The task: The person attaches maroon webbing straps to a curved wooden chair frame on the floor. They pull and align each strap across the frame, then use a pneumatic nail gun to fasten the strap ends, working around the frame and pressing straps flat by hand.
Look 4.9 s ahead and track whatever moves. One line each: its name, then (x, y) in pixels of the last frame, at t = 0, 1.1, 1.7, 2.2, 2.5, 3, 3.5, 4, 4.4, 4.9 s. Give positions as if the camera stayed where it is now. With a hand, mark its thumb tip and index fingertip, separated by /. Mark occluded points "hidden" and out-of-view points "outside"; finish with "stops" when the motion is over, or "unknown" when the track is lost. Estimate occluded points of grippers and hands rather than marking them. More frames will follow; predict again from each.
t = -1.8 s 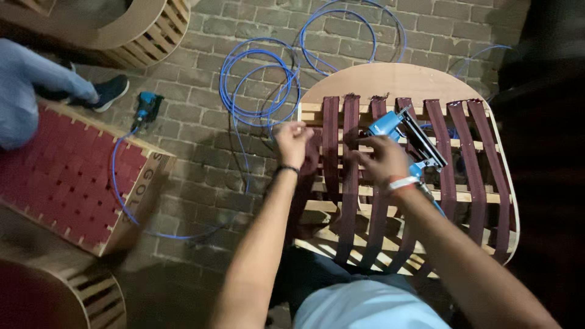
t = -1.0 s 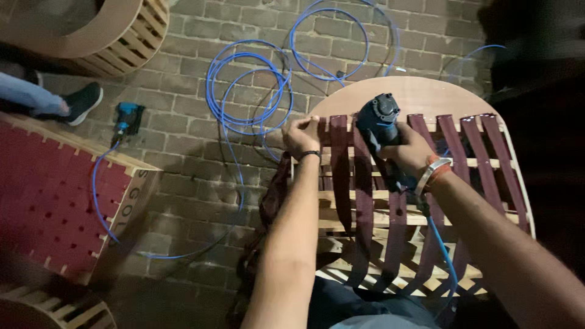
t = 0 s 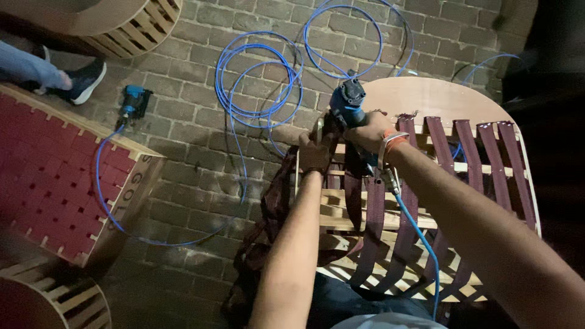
blue pneumatic nail gun: (350, 114) (362, 118) (391, 129) (430, 168) (426, 167) (402, 116) (400, 115) (394, 120) (436, 130) (455, 148)
long maroon webbing strap: (289, 169) (291, 169) (328, 141) (328, 155) stops
left hand: (334, 133)/(311, 134) (334, 131)/(313, 129) (327, 135)/(314, 130) (348, 146)/(340, 135) (373, 122)/(366, 105) (369, 123)/(361, 115) (368, 130)/(370, 122) (352, 130)/(351, 127) (349, 130)/(350, 125) (399, 133)/(398, 119)
right hand: (348, 135)/(358, 136) (354, 135)/(360, 136) (375, 140)/(378, 143) (412, 172)/(417, 177) (410, 172)/(416, 171) (395, 131)/(401, 132) (394, 134)/(399, 135) (387, 139)/(392, 140) (422, 146)/(425, 148) (439, 161)/(443, 165)

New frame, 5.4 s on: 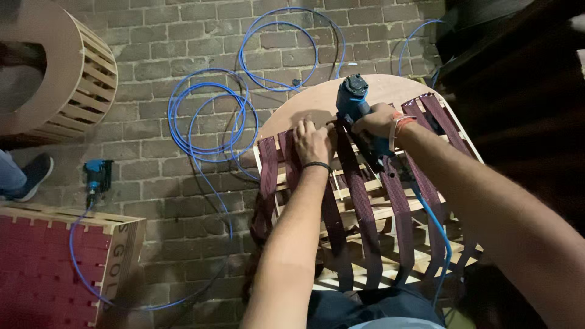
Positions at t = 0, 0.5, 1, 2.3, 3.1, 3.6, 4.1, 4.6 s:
blue pneumatic nail gun: (358, 111) (355, 113) (349, 116) (399, 133) (386, 148) (480, 111) (418, 94) (413, 95)
left hand: (330, 127)/(327, 127) (328, 128)/(322, 131) (311, 125)/(306, 128) (356, 187)/(340, 148) (341, 171)/(326, 153) (405, 130)/(392, 101) (391, 129)/(379, 101) (397, 129)/(381, 105)
right hand: (355, 129)/(362, 129) (354, 132)/(362, 136) (348, 136)/(355, 135) (385, 148)/(388, 144) (377, 161)/(380, 159) (462, 127)/(467, 130) (413, 116)/(417, 117) (410, 116)/(415, 119)

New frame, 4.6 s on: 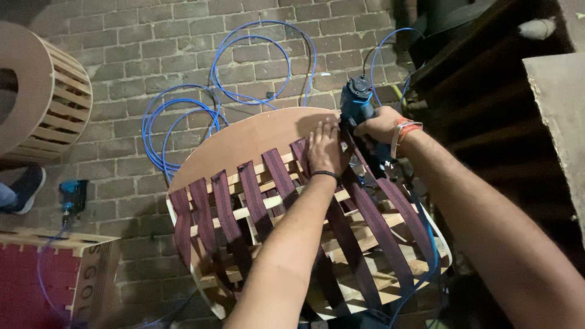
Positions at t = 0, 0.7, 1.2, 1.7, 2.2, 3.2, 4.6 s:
blue pneumatic nail gun: (360, 111) (354, 117) (347, 120) (343, 124) (337, 127) (422, 230) (496, 282)
left hand: (351, 144)/(335, 121) (346, 138)/(333, 119) (331, 154)/(324, 131) (334, 155)/(322, 135) (312, 160)/(311, 148) (375, 246)/(374, 217) outside/(486, 306)
right hand: (358, 133)/(364, 136) (353, 138)/(361, 137) (349, 141)/(357, 137) (347, 146)/(357, 147) (338, 149)/(345, 143) (424, 235)/(401, 219) (480, 285)/(466, 295)

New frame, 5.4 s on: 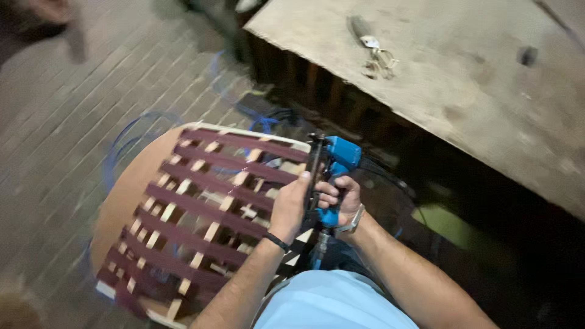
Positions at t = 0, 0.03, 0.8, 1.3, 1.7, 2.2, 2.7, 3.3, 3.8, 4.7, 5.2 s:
blue pneumatic nail gun: (331, 171) (339, 174) (475, 184) (448, 157) (438, 156) (445, 142) (456, 139) (446, 137) (446, 137) (429, 136) (418, 132)
strip of metal staples: hidden hidden hidden hidden hidden hidden hidden hidden (472, 123) (485, 109) (485, 109)
left hand: (306, 175)/(323, 189) (312, 177)/(329, 192) (468, 209)/(455, 210) (440, 179)/(426, 179) (432, 176)/(421, 177) (447, 164)/(432, 170) (458, 163)/(436, 169) (449, 160)/(428, 166) (448, 162)/(429, 170) (422, 146)/(416, 139) (405, 140)/(394, 127)
right hand: (338, 179)/(322, 185) (342, 182)/(327, 185) (465, 207)/(466, 202) outside outside outside (536, 121)/(530, 120) outside (466, 117)/(472, 120) (456, 122)/(426, 123) (435, 130)/(412, 140)

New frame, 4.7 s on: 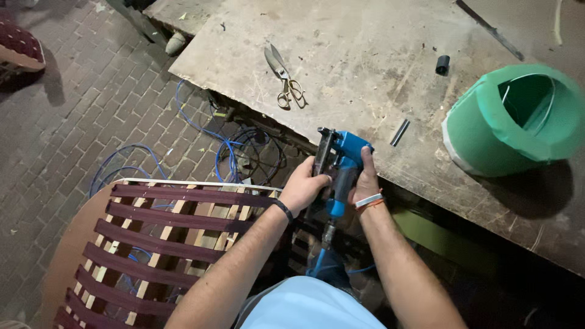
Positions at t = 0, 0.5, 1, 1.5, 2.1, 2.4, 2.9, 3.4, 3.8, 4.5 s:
blue pneumatic nail gun: (340, 164) (333, 160) (315, 153) (295, 184) (286, 164) (295, 153) (185, 198) (157, 258) (172, 233) (137, 212)
strip of metal staples: hidden hidden hidden (299, 165) (286, 145) (282, 140) hidden hidden hidden hidden
left hand: (329, 177)/(327, 170) (314, 172)/(304, 160) (283, 198)/(281, 179) (271, 215)/(271, 202) (262, 217)/(261, 188) (259, 205)/(260, 191) (161, 220)/(194, 222) outside (146, 313)/(116, 320) (122, 290)/(92, 300)
right hand: (364, 149)/(343, 150) (352, 156)/(337, 165) (357, 144)/(356, 152) (300, 159)/(287, 151) (329, 155)/(329, 153) (313, 134)/(299, 145) (181, 197)/(176, 201) (164, 270)/(171, 259) (179, 242)/(190, 233) (143, 223)/(155, 210)

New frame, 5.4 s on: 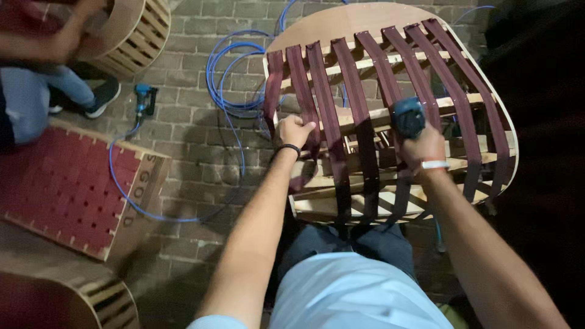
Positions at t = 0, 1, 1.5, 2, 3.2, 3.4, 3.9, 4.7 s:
blue pneumatic nail gun: (409, 122) (377, 147) (359, 185) (337, 225) (338, 210) (333, 188) (329, 177) (326, 223)
long maroon webbing strap: (271, 90) (271, 90) (271, 90) (271, 90) (271, 90) (284, 96) (299, 120) (311, 139)
maroon webbing strap: (306, 110) (321, 123) (322, 134) (321, 141) (318, 135) (316, 116) stops
left hand: (316, 120)/(303, 120) (329, 184)/(332, 197) (339, 204)/(338, 213) (335, 201)/(338, 204) (310, 205)/(311, 195) (282, 123)/(269, 105) (308, 172)/(312, 179) (317, 199)/(322, 206)
right hand: (402, 136)/(409, 133) (373, 158)/(379, 155) (356, 211)/(362, 185) (338, 243)/(341, 224) (336, 229)/(339, 212) (329, 206)/(334, 196) (324, 192)/(329, 182) (328, 240)/(331, 217)

